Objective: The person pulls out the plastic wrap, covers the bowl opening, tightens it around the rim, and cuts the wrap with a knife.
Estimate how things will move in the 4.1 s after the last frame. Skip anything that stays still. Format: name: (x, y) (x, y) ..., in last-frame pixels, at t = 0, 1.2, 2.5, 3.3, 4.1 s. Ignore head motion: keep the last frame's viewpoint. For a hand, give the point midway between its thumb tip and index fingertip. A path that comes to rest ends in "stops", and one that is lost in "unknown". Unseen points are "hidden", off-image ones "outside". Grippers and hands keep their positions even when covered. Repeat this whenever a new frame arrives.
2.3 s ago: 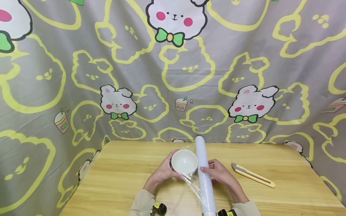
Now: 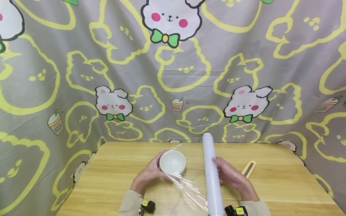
yellow utility knife: (246, 173) (246, 173) (246, 168) (242, 159) (243, 161)
right hand: (212, 161) (216, 166) (246, 163) (243, 158) (242, 158)

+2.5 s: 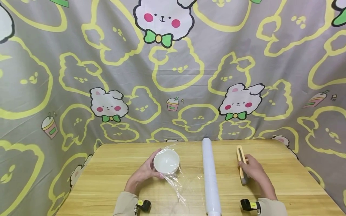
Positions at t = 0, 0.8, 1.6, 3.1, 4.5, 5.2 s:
yellow utility knife: (242, 164) (237, 155) (238, 157) (208, 151) (207, 143) (210, 143)
clear sheet of plastic wrap: (183, 176) (182, 175) (183, 175) (189, 179) (195, 172) (197, 173)
left hand: (161, 164) (162, 164) (162, 165) (198, 143) (201, 142) (203, 143)
right hand: (242, 160) (239, 155) (237, 155) (208, 148) (209, 143) (210, 145)

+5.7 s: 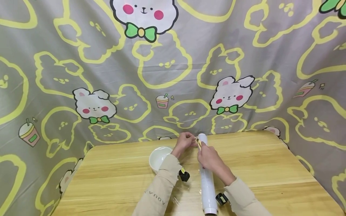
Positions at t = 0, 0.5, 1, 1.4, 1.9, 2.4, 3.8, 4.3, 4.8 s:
roll of plastic wrap: (207, 173) (207, 173) (207, 173) (207, 173) (207, 173) (207, 173) (207, 173) (207, 173) (216, 173)
yellow utility knife: (200, 145) (199, 147) (200, 153) (200, 158) (201, 166) (201, 175) hidden hidden (232, 215)
clear sheet of plastic wrap: (190, 170) (191, 169) (191, 170) (190, 170) (190, 171) (190, 170) (190, 172) (189, 172) (183, 175)
right hand: (202, 147) (202, 149) (201, 156) (203, 165) (204, 174) (204, 182) unknown

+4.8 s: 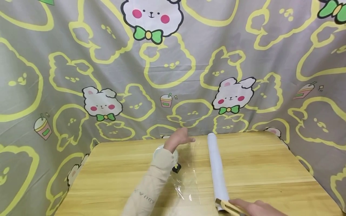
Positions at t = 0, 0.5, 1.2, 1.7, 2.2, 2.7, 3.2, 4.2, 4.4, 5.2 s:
white bowl: (174, 157) (174, 157) (174, 157) (172, 157) (171, 154) (171, 155) (171, 156) (165, 158) (165, 158) (168, 159)
roll of plastic wrap: (217, 170) (231, 171) (236, 171) stops
yellow utility knife: (231, 209) (249, 171) (250, 167) (251, 167) (250, 167) (252, 168) (256, 170) stops
left hand: (192, 139) (174, 141) (156, 155) (159, 161) (160, 160) (164, 162) stops
right hand: (232, 214) (246, 162) (251, 160) (250, 161) (249, 162) (252, 161) (257, 163) (186, 180) (186, 184) (183, 185)

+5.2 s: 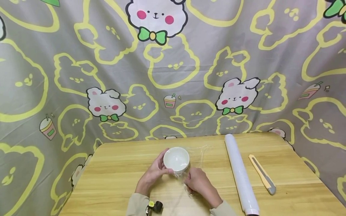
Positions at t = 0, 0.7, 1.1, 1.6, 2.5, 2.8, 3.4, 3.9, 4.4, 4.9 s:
clear sheet of plastic wrap: (187, 171) (192, 169) (192, 169) (191, 168) (192, 169) (191, 170) (191, 170) (189, 168) (190, 168) (192, 166)
right hand: (187, 186) (200, 161) (206, 155) (203, 154) unknown

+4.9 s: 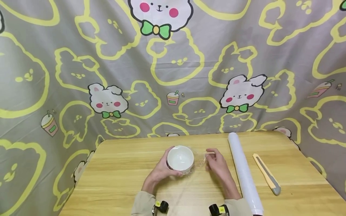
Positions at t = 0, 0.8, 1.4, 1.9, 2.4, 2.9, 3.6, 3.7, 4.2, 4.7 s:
right hand: (205, 155) (200, 156) (204, 151) (207, 149) (206, 150) (203, 152) (193, 151) (194, 150) (194, 152) (198, 155)

